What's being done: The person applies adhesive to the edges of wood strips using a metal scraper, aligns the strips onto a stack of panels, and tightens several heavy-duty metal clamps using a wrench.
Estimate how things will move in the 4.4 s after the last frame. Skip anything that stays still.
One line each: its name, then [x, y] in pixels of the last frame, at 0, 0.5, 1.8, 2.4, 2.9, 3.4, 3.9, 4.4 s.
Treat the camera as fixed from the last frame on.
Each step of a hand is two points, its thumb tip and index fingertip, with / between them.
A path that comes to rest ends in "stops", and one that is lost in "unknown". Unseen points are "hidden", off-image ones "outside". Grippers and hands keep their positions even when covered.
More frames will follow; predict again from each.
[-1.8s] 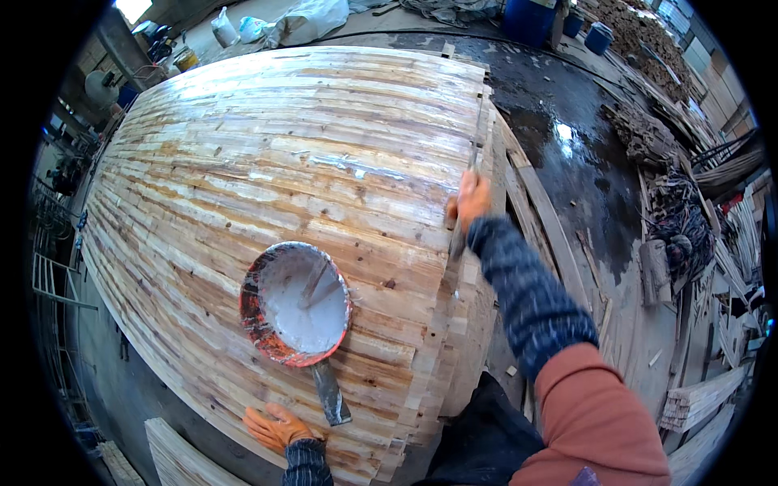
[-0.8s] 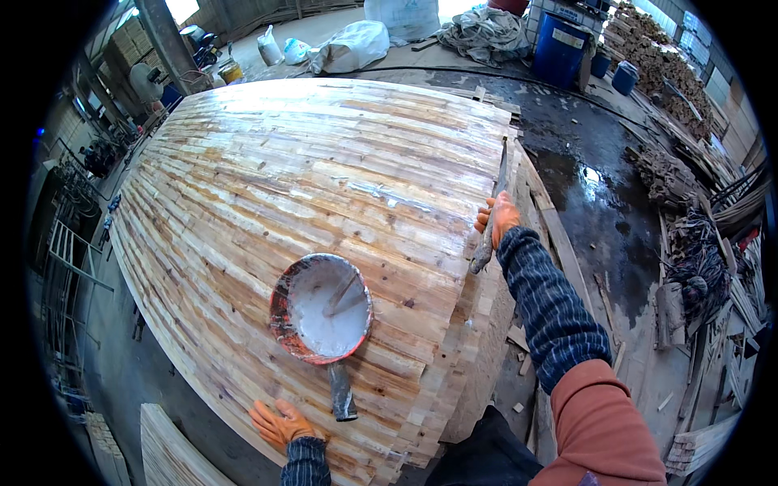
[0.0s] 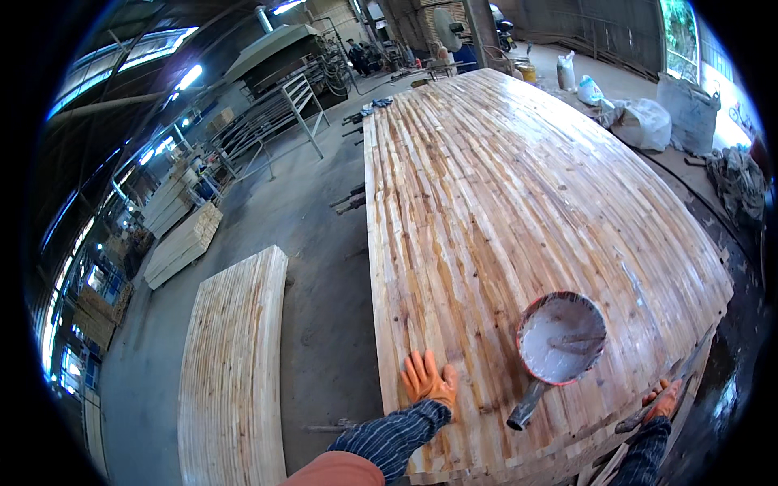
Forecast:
long hand saw with wrapped handle: [672, 383] [659, 402] [698, 337] [701, 340] [697, 341] [698, 340] [689, 344] [668, 366]
left hand: [450, 366]/[429, 350] [447, 369]/[427, 352] [441, 337]/[426, 321] [431, 343]/[416, 326] [432, 341]/[416, 324] [437, 339]/[422, 323] [423, 345]/[408, 328] [437, 338]/[424, 320]
right hand: [686, 377]/[669, 376] [676, 390]/[660, 390] [702, 334]/[684, 337] [706, 339]/[690, 339] [702, 341]/[684, 341] [707, 337]/[690, 338] [696, 340]/[677, 339] [673, 370]/[657, 368]

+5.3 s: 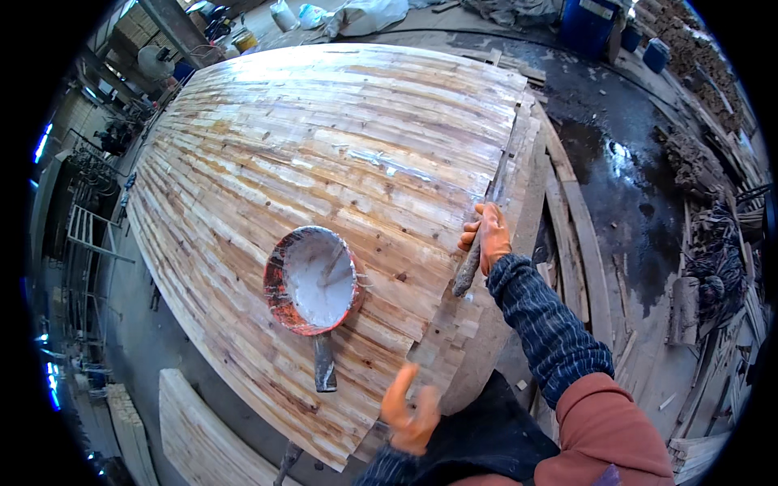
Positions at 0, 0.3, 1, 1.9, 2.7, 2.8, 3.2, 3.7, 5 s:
long hand saw with wrapped handle: [489, 209] [490, 203] [478, 217] [495, 173] [446, 209] [444, 209] [448, 212] [463, 234] [491, 184]
left hand: [422, 387]/[405, 370] [486, 279]/[468, 262] [479, 279]/[467, 270] [497, 241]/[490, 238] [437, 331]/[434, 327] [434, 333]/[431, 328] [439, 336]/[434, 331] [456, 339]/[453, 332] [481, 268]/[463, 253]
right hand: [491, 199]/[480, 206] [481, 205]/[478, 207] [468, 213]/[462, 220] [477, 182]/[475, 193] [460, 211]/[456, 204] [461, 209]/[456, 202] [457, 198]/[451, 197] [487, 253]/[498, 233] [464, 220]/[493, 202]

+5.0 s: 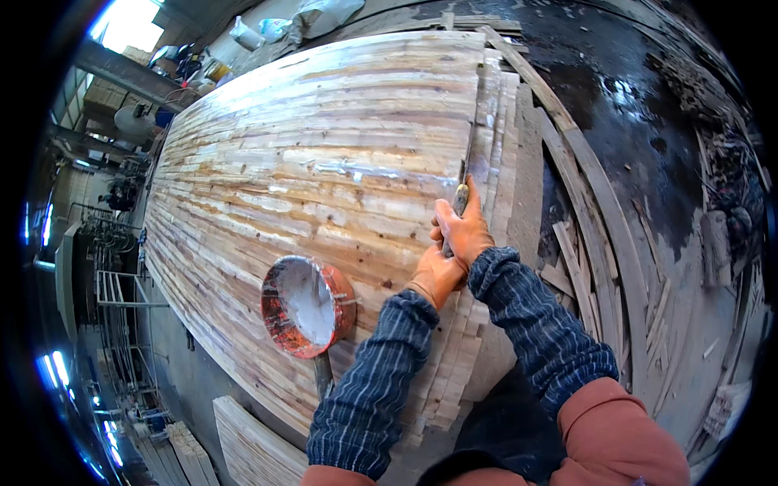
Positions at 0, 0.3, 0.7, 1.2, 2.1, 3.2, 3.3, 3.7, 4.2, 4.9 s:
long hand saw with wrapped handle: [464, 176] [466, 239] [459, 159] [468, 135] [467, 204] [467, 216] [469, 184] [465, 221] [466, 221] [469, 183]
left hand: [471, 267]/[454, 252] [475, 315]/[463, 290] [468, 245]/[455, 229] [466, 219]/[466, 206] [476, 271]/[468, 254] [468, 255]/[465, 246] [473, 245]/[466, 235] [482, 285]/[460, 262] [483, 257]/[466, 242] [478, 246]/[462, 235]
right hand: [441, 223]/[472, 195] [446, 274]/[472, 242] [441, 197]/[465, 170] [441, 166]/[462, 148] [446, 223]/[454, 222] [453, 230]/[455, 233] [451, 203]/[454, 208] [454, 233]/[455, 237] [453, 228]/[455, 229] [455, 198]/[458, 201]

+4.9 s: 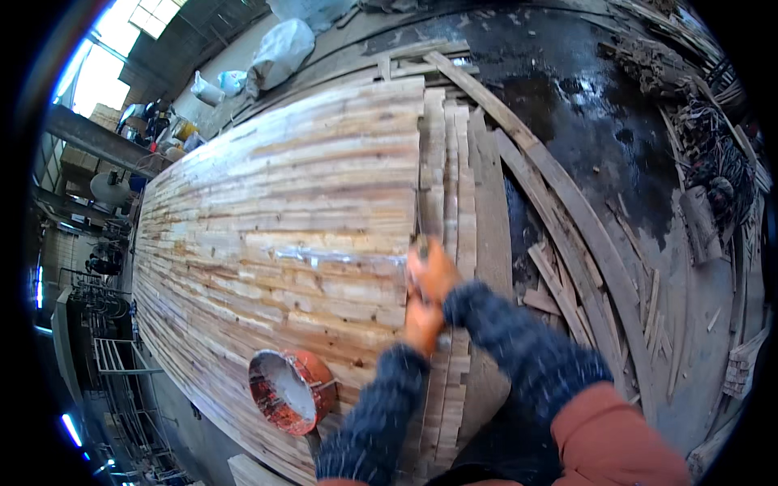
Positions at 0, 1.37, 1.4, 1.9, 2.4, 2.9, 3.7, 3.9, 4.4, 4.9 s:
long hand saw with wrapped handle: [421, 237] [476, 336] [471, 341] [330, 312] [382, 348] [545, 294] [516, 209] [515, 206] [520, 236] [536, 252]
small brown wood offcut: [411, 173] [411, 173] [411, 173] [411, 173] [411, 173] [411, 173] [411, 173] [512, 167] [507, 181] [513, 208]
left hand: [441, 298]/[425, 287] [488, 382]/[473, 363] [484, 384]/[469, 365] [375, 367]/[353, 359] [443, 410]/[427, 387] [422, 362]/[402, 346] [363, 350]/[335, 339] stops
right hand: [407, 260]/[412, 258] [461, 351]/[464, 335] [455, 356]/[457, 337] [471, 387]/[471, 369] [490, 419]/[494, 392] [539, 327]/[544, 314] [520, 227]/[526, 218] [519, 228]/[524, 219] [531, 258]/[535, 246] [551, 271]/[552, 259]

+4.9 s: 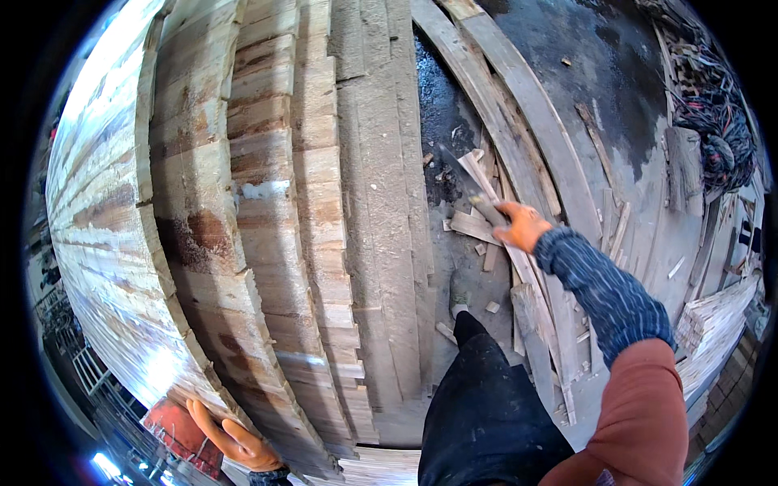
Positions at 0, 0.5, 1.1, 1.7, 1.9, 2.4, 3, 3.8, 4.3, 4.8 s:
long hand saw with wrapped handle: [475, 197] [464, 278] [488, 319] [471, 305] [493, 333] [479, 330] [476, 354] [501, 360] [495, 362] [509, 378]
small brown wood offcut: [428, 158] [437, 203] [445, 255] [435, 240] [471, 314] stops
left hand: [225, 424]/[195, 406] [221, 422]/[195, 404] [202, 382]/[175, 363] [159, 368]/[145, 347] [168, 373]/[152, 354] [173, 370]/[156, 349] [178, 357]/[160, 335] [175, 329]/[151, 307] [168, 335]/[143, 311] [365, 399]/[363, 406]
right hand: [497, 233]/[500, 207] [484, 306]/[487, 284] [503, 347]/[502, 326] [485, 337]/[484, 316] [505, 360]/[509, 338] [489, 359]/[495, 337] [479, 384]/[487, 365] [495, 385]/[508, 368] [486, 385]/[493, 374] [509, 402]/[514, 389]

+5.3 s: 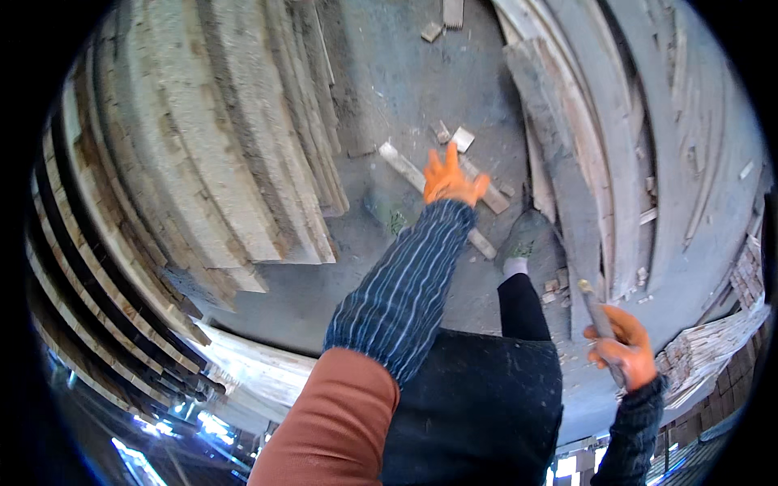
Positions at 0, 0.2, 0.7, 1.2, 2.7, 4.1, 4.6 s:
long hand saw with wrapped handle: [585, 287] [603, 299] [608, 301] [601, 300] hidden hidden hidden
small brown wood offcut: [441, 131] hidden hidden hidden [318, 401] [87, 352] [90, 357]
small pale square wood block: [462, 139] [462, 139] [470, 144] [467, 131] [341, 398] hidden hidden
left hand: [482, 183]/[449, 146] [480, 150]/[448, 117] [473, 157]/[460, 133] [469, 146]/[461, 123] [324, 395]/[329, 383] [91, 349]/[91, 349] [94, 354]/[99, 354]
right hand: [604, 349]/[601, 315] [624, 357]/[619, 321] [629, 365]/[627, 324] [621, 365]/[616, 324] [270, 240]/[266, 196] unknown

